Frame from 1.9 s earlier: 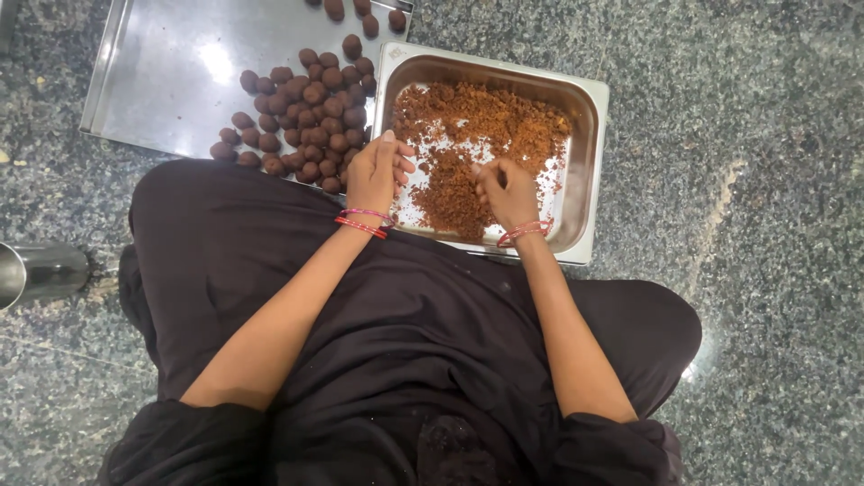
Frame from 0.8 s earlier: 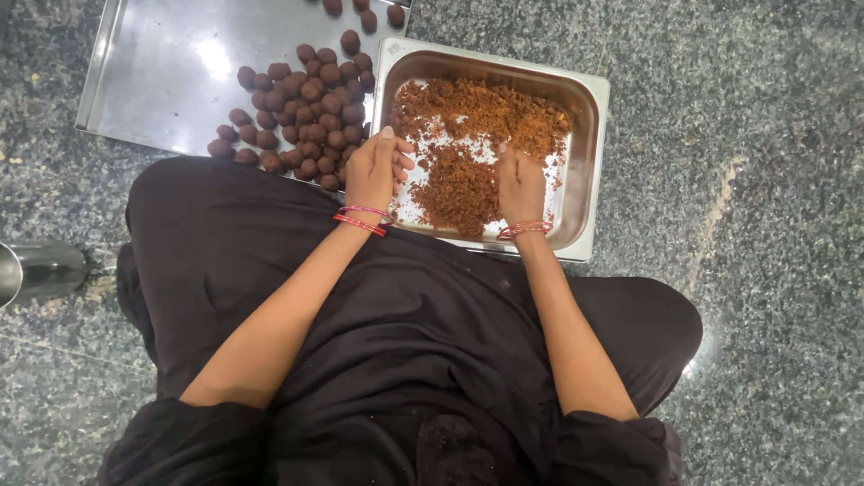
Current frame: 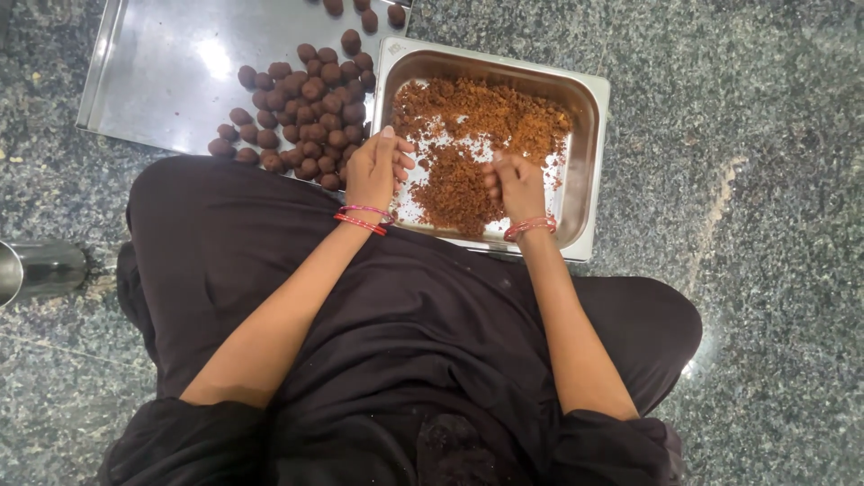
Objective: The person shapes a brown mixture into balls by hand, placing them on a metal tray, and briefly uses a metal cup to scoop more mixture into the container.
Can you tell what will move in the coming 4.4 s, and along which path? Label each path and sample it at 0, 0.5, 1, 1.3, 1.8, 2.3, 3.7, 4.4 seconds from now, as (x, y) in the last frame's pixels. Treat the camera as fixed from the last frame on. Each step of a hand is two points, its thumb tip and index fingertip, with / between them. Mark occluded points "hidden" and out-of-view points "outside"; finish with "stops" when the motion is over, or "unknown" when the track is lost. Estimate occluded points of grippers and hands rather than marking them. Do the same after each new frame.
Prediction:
brown mixture ball: (495, 177) (502, 174) (502, 175) (504, 172) (514, 169) (500, 175) (507, 171) (506, 170)
right hand: (498, 154)/(488, 174) (476, 163)/(481, 176) (471, 164)/(480, 182) (483, 153)/(487, 182) (495, 149)/(492, 174) (474, 163)/(479, 180) (485, 153)/(492, 181) (480, 156)/(493, 177)

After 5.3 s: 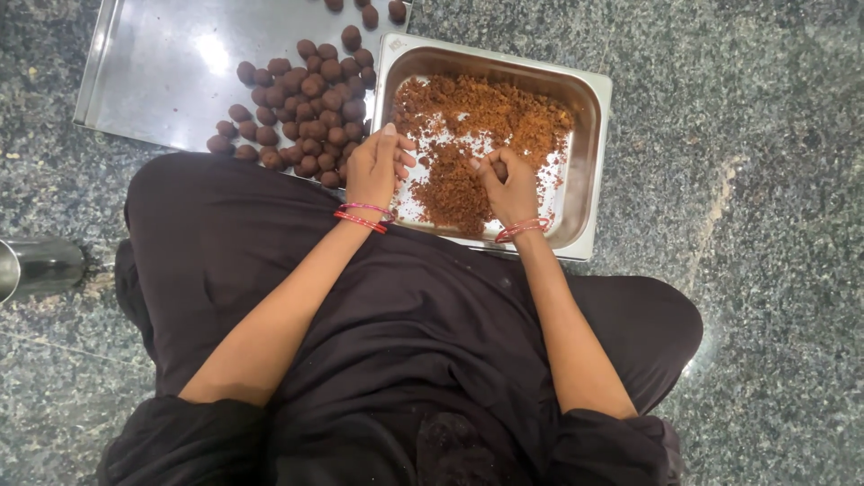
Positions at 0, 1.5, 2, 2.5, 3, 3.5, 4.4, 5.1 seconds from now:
brown mixture ball: (499, 170) (342, 113) hidden hidden hidden hidden hidden hidden
left hand: (389, 127)/(410, 150) (429, 175)/(435, 156) (413, 140)/(424, 152) (399, 134)/(415, 146) stops
right hand: (475, 159)/(486, 176) (321, 128)/(319, 106) (514, 158)/(498, 164) (457, 198)/(452, 195) (507, 188)/(524, 169) (479, 220)/(499, 185) (503, 208)/(503, 204) (491, 210)/(500, 179)

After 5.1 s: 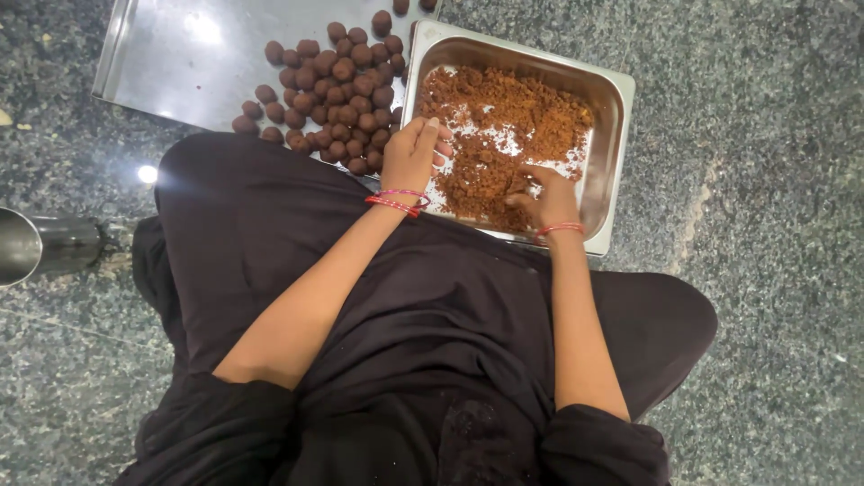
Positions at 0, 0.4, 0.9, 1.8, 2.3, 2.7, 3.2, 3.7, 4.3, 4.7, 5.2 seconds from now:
brown mixture ball: (532, 190) (529, 185) (566, 177) (559, 184) (532, 187) (550, 176) (551, 180) (547, 171) (538, 172) (533, 173) (542, 169)
right hand: (511, 202)/(522, 172) (523, 186)/(520, 183) (545, 174)/(558, 174) (537, 177)/(535, 175) (534, 162)/(523, 174) (540, 155)/(537, 174) (553, 153)/(542, 168) (534, 152)/(522, 170) (535, 145)/(534, 171) (505, 163)/(523, 180) (527, 148)/(528, 168)

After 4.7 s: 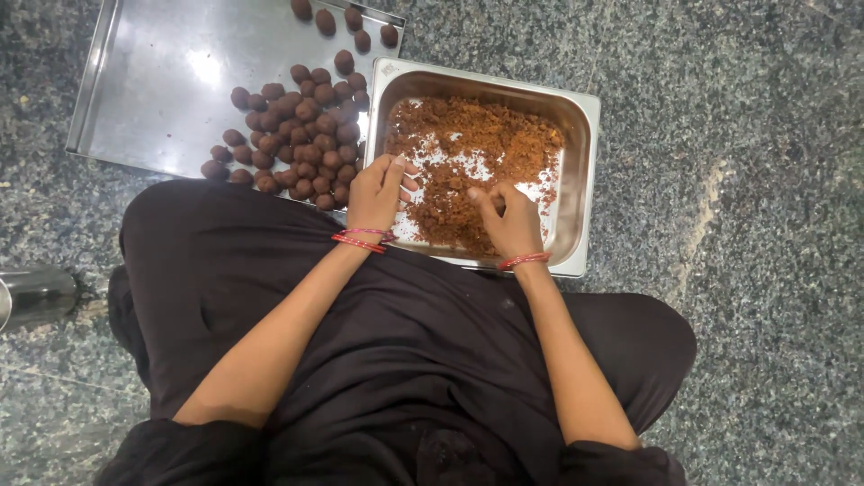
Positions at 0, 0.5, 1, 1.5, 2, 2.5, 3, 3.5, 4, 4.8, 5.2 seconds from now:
brown mixture ball: (498, 204) (506, 200) (508, 200) (509, 199) (506, 196) (514, 194) (521, 193) (517, 191) (516, 192) (511, 195) (505, 196)
right hand: (469, 196)/(490, 211) (488, 181)/(494, 199) (494, 176)/(504, 211) (482, 182)/(492, 207) (495, 173)/(504, 201) (499, 172)/(497, 207) (503, 171)/(500, 195) (505, 168)/(512, 205) (494, 171)/(496, 201) (493, 171)/(502, 204) (484, 180)/(488, 205)

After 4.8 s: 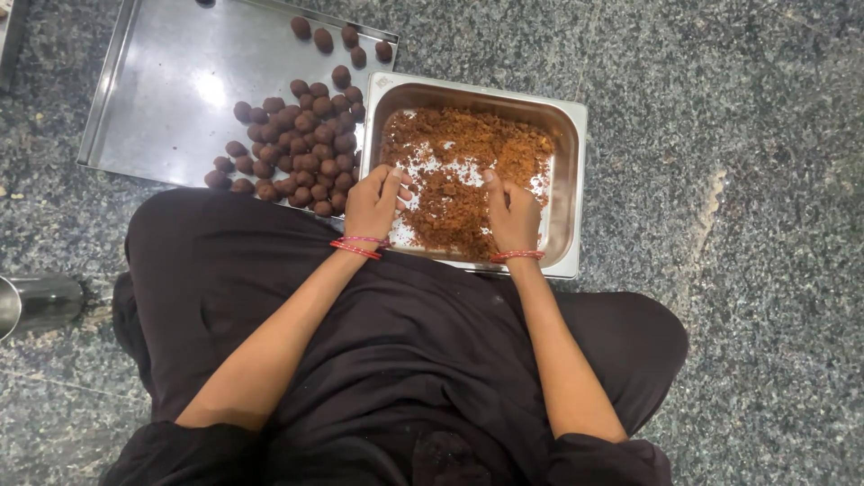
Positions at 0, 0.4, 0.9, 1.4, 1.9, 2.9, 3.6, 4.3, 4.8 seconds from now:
brown mixture ball: (506, 198) (500, 199) (490, 205) (489, 206) (487, 207) (495, 202) (499, 199) (502, 198) (506, 197)
right hand: (488, 174)/(497, 207) (479, 183)/(484, 208) (463, 199)/(476, 211) (485, 176)/(492, 209) (460, 196)/(485, 219) (476, 187)/(485, 207) (478, 184)/(483, 208) (481, 180)/(485, 209) (485, 177)/(491, 205)

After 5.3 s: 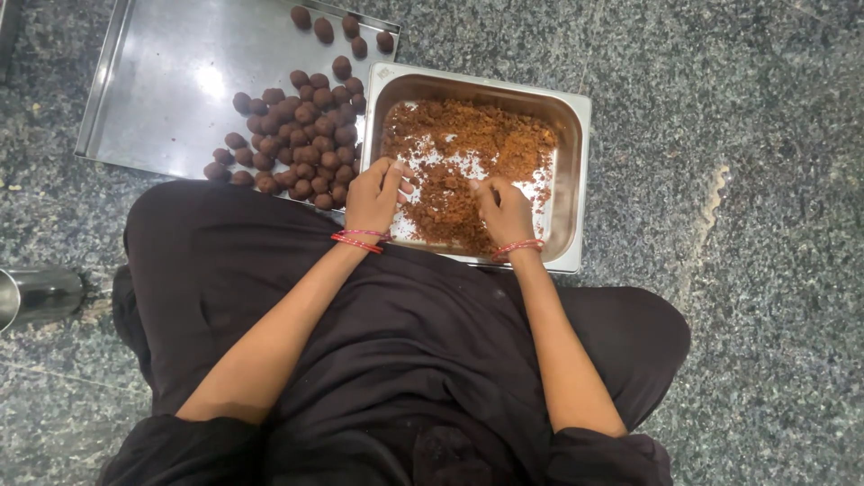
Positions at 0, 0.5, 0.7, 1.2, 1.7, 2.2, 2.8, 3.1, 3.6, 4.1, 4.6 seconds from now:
right hand: (477, 178)/(477, 196) (490, 168)/(498, 201) (472, 183)/(477, 202) (488, 169)/(493, 191) (489, 170)/(497, 201) (479, 177)/(488, 198) (475, 178)/(483, 204) (490, 168)/(500, 202) (484, 175)/(488, 196) (481, 174)/(485, 201) (486, 171)/(485, 186)

